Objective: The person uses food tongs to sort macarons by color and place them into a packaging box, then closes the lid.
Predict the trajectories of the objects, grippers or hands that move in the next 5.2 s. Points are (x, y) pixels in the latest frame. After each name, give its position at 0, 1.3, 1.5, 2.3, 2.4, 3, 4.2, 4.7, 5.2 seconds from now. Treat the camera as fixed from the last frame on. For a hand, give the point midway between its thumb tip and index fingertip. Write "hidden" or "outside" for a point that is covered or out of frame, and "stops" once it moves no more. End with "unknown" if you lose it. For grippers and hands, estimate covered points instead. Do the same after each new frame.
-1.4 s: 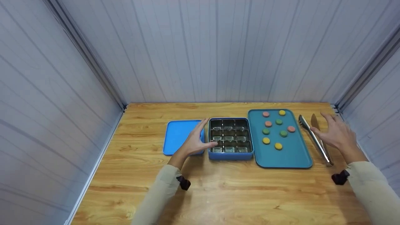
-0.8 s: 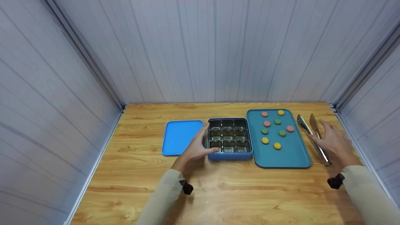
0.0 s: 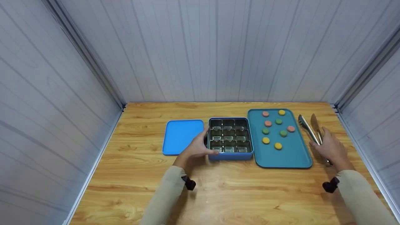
metal food tongs: (316, 136) (318, 131) (320, 128) (313, 122) (312, 122) (301, 121) (293, 123) (294, 124) (297, 121)
right hand: (316, 133) (322, 133) (323, 132) (317, 126) (316, 125) (304, 125) (298, 127) (298, 129) (300, 125)

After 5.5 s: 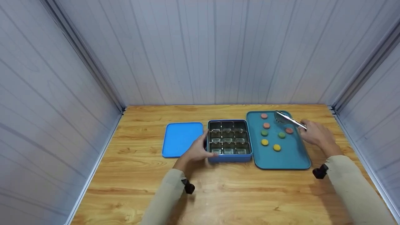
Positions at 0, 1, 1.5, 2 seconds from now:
metal food tongs: (294, 122) (277, 118) (265, 117) (253, 118)
green macaron: (279, 118) (261, 115) (249, 116) (237, 117)
right hand: (298, 126) (281, 120) (269, 120) (257, 121)

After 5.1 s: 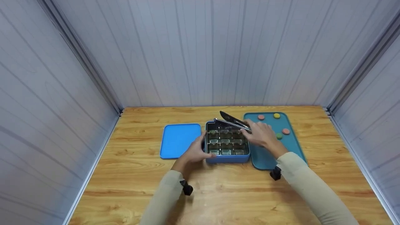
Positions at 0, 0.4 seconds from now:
metal food tongs: (236, 123) (248, 121)
right hand: (240, 124) (251, 123)

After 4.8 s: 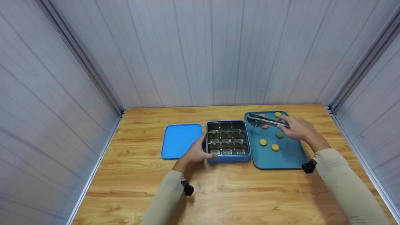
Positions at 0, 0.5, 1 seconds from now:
metal food tongs: (270, 121) (262, 120) (252, 119)
green macaron: (251, 120) (243, 119) (234, 118)
right hand: (274, 123) (266, 121) (256, 119)

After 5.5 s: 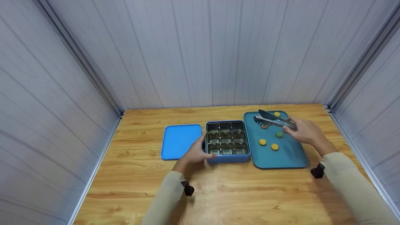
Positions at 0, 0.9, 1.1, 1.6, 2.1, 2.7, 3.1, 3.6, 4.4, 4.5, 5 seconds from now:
metal food tongs: (278, 121) (293, 125) (293, 127) (294, 132) (294, 133) (294, 134) (295, 130) (293, 128) (283, 122) (282, 122) (273, 121)
green macaron: (279, 134) (279, 134) (279, 134) (279, 134) (279, 134) (278, 132) (279, 128) (276, 126) (267, 120) (265, 120) (256, 119)
right hand: (282, 123) (296, 128) (297, 130) (298, 135) (299, 138) (299, 138) (300, 135) (298, 133) (288, 126) (287, 125) (278, 124)

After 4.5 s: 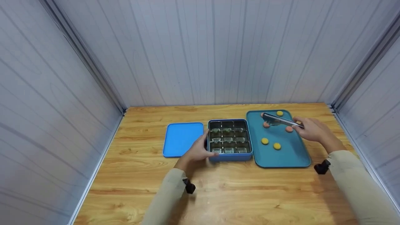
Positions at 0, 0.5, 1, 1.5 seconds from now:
metal food tongs: (284, 121) (276, 120) (266, 118) (258, 118)
green macaron: (267, 119) (259, 118) (250, 116) (241, 117)
right hand: (290, 125) (280, 123) (270, 119) (262, 118)

